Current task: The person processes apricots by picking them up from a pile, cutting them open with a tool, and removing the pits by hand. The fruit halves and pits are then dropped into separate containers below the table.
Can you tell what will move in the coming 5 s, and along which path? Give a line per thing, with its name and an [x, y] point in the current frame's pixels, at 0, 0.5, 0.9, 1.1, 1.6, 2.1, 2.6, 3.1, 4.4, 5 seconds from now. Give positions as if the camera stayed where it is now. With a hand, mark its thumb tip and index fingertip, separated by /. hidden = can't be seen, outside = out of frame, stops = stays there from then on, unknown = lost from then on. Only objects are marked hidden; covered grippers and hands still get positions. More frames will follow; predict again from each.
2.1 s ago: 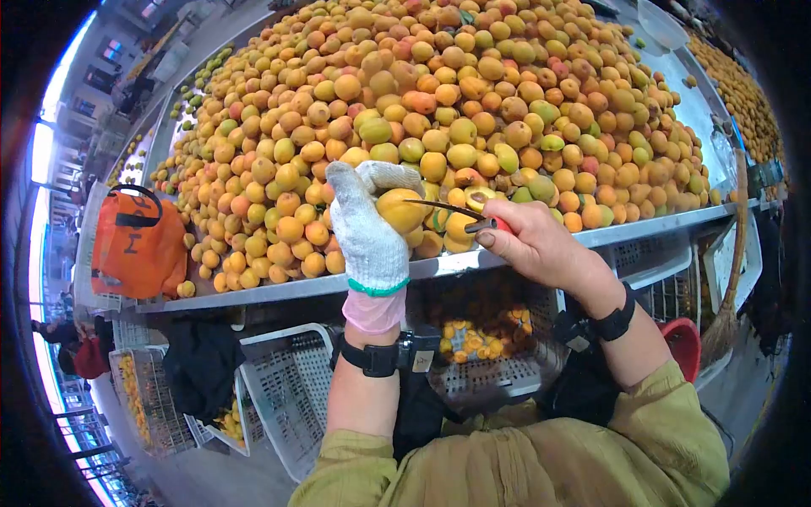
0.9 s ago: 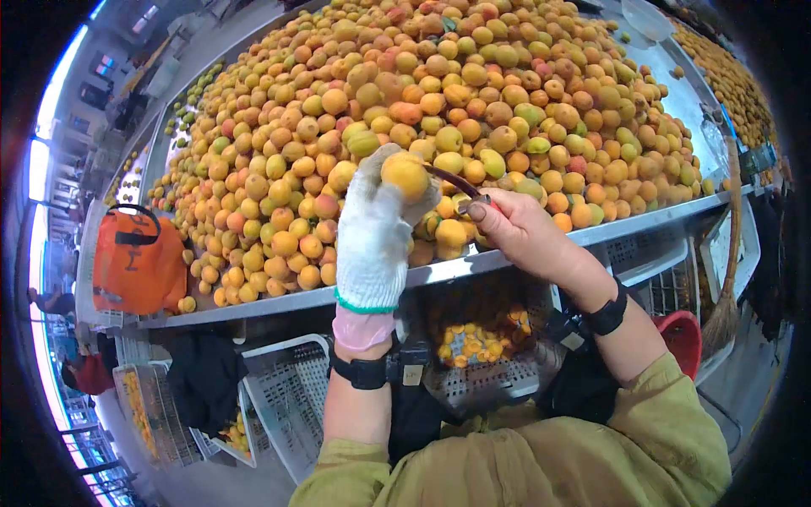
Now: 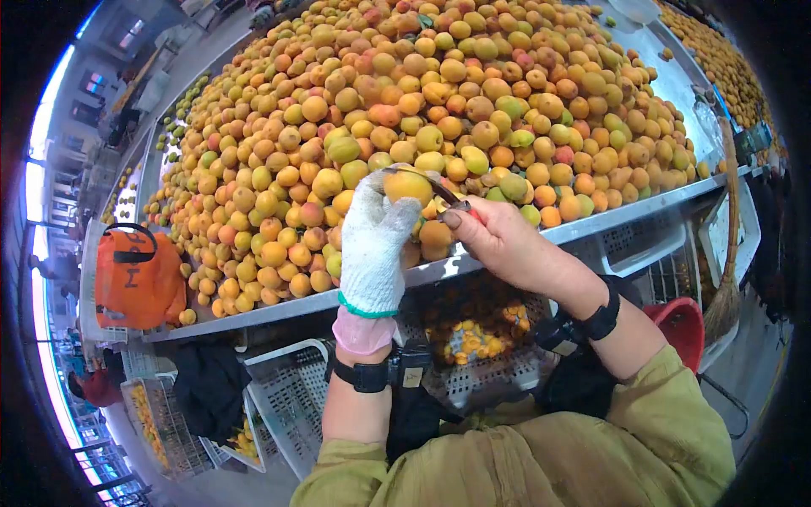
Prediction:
red-handled curved pitting knife: [457, 207] [446, 204] [495, 158] [476, 161] [452, 196] [460, 166] [538, 133] [579, 110] [459, 162] [565, 102]
yellow apricot: [408, 189] [411, 181] [406, 178] [445, 185] [426, 211] [443, 200] [473, 172] [514, 134] [419, 179] [458, 190]
left hand: [409, 194]/[405, 169] [397, 188]/[411, 166] [403, 191]/[400, 159] [442, 205]/[422, 166] [415, 196]/[399, 185] [423, 166]/[428, 182] [546, 120]/[532, 149] [443, 70]/[475, 83] [412, 171]/[420, 150] [430, 166]/[460, 160]
right hand: [445, 219]/[465, 237] [429, 216]/[441, 227] [481, 159]/[463, 186] [454, 173]/[454, 182] [420, 211]/[435, 193] [443, 170]/[432, 206] [535, 131]/[502, 152] [570, 124]/[538, 123] [432, 153]/[437, 138] [550, 90]/[526, 119]

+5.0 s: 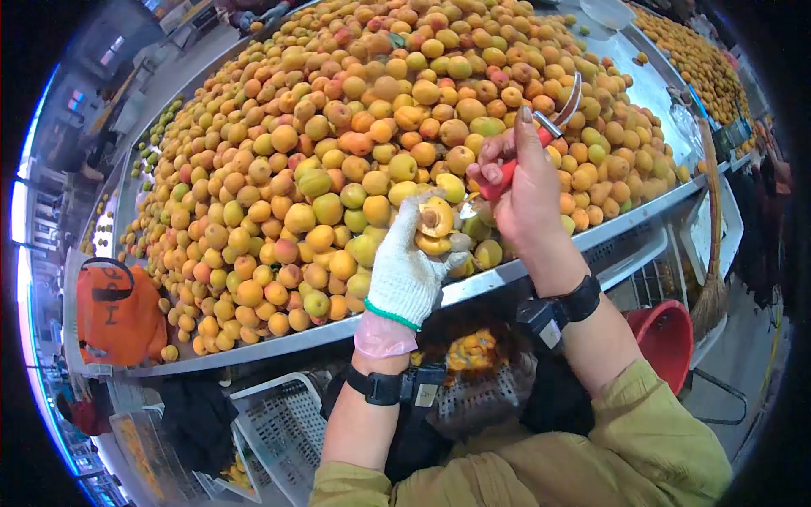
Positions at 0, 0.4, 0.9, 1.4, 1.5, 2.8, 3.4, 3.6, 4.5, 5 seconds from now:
red-handled curved pitting knife: [546, 127] [536, 146] [418, 222] [535, 133] [553, 130] [504, 141] [423, 203] [409, 210] [521, 127] [468, 176]
yellow apricot: [435, 226] [445, 234] [407, 242] [418, 233] [434, 238] [445, 251] [404, 234] [400, 236] [427, 276] hidden
left hand: [405, 202]/[436, 193] [417, 203]/[449, 208] [360, 204]/[410, 198] [384, 198]/[433, 202] [401, 200]/[447, 208] [430, 220]/[453, 228] [380, 209]/[390, 200] [376, 210]/[386, 196] [386, 233]/[433, 215] [398, 259]/[403, 232]
right hand: [530, 114]/[505, 147] [502, 130]/[484, 161] [398, 233]/[401, 211] [519, 117]/[483, 133] [540, 114]/[506, 137] [500, 122]/[484, 161] [404, 222]/[409, 199] [400, 224]/[411, 201] [512, 120]/[482, 131] [442, 183]/[430, 189]

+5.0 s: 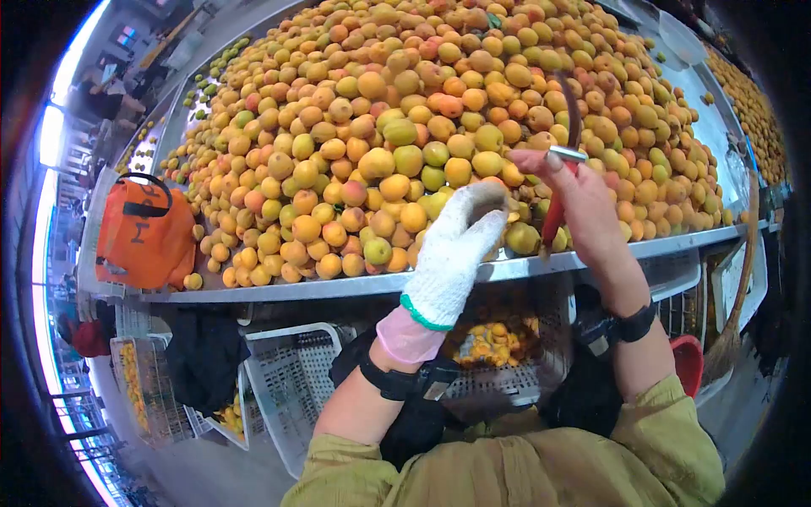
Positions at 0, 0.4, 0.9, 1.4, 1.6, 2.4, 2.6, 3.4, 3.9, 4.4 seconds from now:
red-handled curved pitting knife: [568, 156] [479, 184] [255, 253] [226, 246] [215, 250] [230, 232] [234, 232] [398, 122] [553, 141] [609, 116]
left hand: [498, 214]/[501, 192] [489, 239]/[493, 215] [251, 233]/[261, 229] [232, 226]/[238, 218] [220, 232]/[225, 223] [236, 215]/[247, 201] [239, 214]/[249, 199] [422, 154]/[437, 158] [548, 185]/[546, 167] [491, 145]/[463, 115]
right hand: [547, 156]/[527, 161] [461, 216]/[458, 196] [583, 251]/[592, 219] [466, 148]/[471, 108] [358, 165]/[363, 139] [402, 80]/[411, 49] [408, 90]/[415, 68] [487, 155]/[491, 127] [535, 149]/[509, 159] [618, 118]/[584, 131]

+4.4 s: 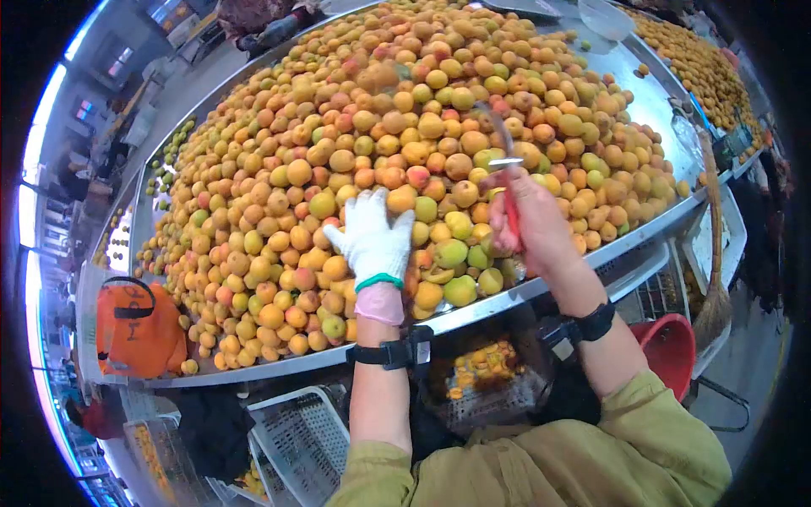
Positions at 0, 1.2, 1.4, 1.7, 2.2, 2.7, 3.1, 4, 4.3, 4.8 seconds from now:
red-handled curved pitting knife: [507, 164] [413, 251] [413, 255] [409, 256] [407, 260] [398, 272] [406, 265] [417, 271] [418, 265] [422, 273]
orange apricot: hidden [338, 241] [339, 243] [349, 239] [369, 234] [363, 245] [378, 250] [370, 263] [367, 251] [368, 268]
left hand: [409, 214]/[379, 191] [340, 257]/[331, 218] [343, 255]/[330, 217] [342, 251]/[341, 217] [358, 253]/[377, 226] [352, 264]/[369, 230] [377, 263]/[380, 232] [361, 263]/[362, 238] [356, 261]/[369, 241] [369, 281]/[359, 253]
right hand: [515, 164]/[485, 185] [411, 266]/[433, 262] [410, 271]/[433, 265] [404, 272]/[428, 264] [398, 275]/[417, 264] [387, 291]/[403, 274] [392, 284]/[401, 274] [411, 288]/[427, 283] [407, 280]/[416, 281] [416, 293]/[434, 281]

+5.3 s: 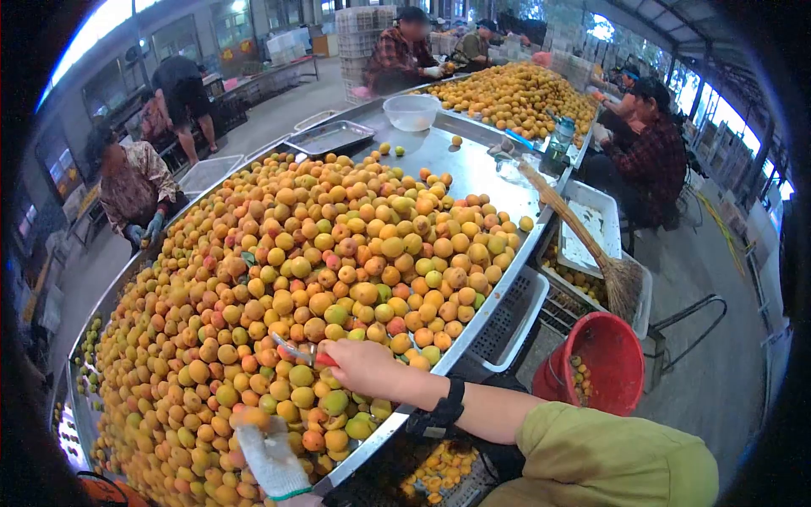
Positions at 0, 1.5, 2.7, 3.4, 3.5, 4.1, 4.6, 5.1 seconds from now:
red-handled curved pitting knife: [313, 356] hidden [300, 413] stops
orange apricot: [252, 420] [280, 425] [293, 434] [296, 439] stops
left hand: [243, 430]/[243, 415] [287, 433]/[261, 409] [270, 426]/[277, 422] stops
right hand: [329, 371]/[336, 358] [294, 444]/[274, 404] [285, 432]/[293, 422] stops

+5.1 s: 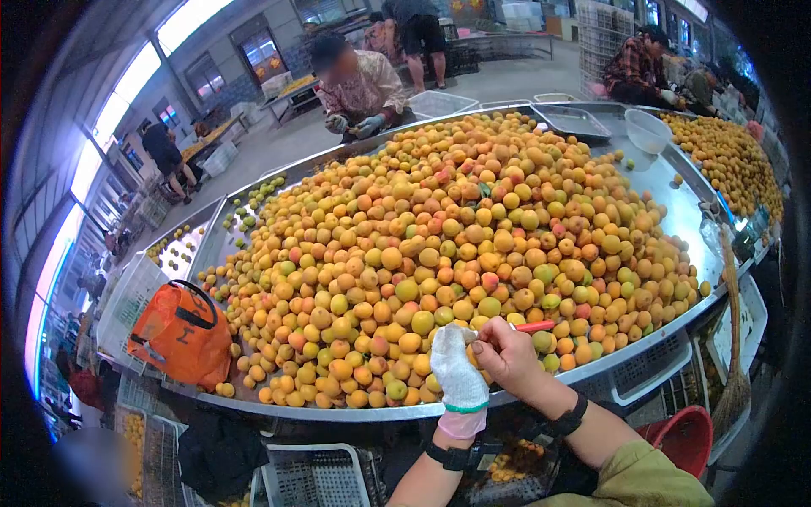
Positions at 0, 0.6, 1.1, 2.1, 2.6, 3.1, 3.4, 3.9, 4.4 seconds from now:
orange apricot: [471, 354] [468, 355] [466, 356] [472, 352] [470, 352] [469, 352] [467, 347] [463, 339] [471, 345]
left hand: [456, 333]/[463, 334] [468, 336]/[464, 341] [460, 336]/[460, 336] [453, 334]/[466, 338] [466, 330]/[467, 340] [449, 332]/[462, 337] [470, 332]/[473, 339] [418, 320]/[438, 322] [447, 318]/[473, 311]
right hand: [471, 345]/[485, 339] [469, 350]/[483, 341] [467, 351]/[481, 341] [472, 348]/[484, 343] [482, 331]/[477, 345] [467, 346]/[477, 347] [482, 325]/[467, 345] [497, 309]/[475, 307] [482, 327]/[473, 310]

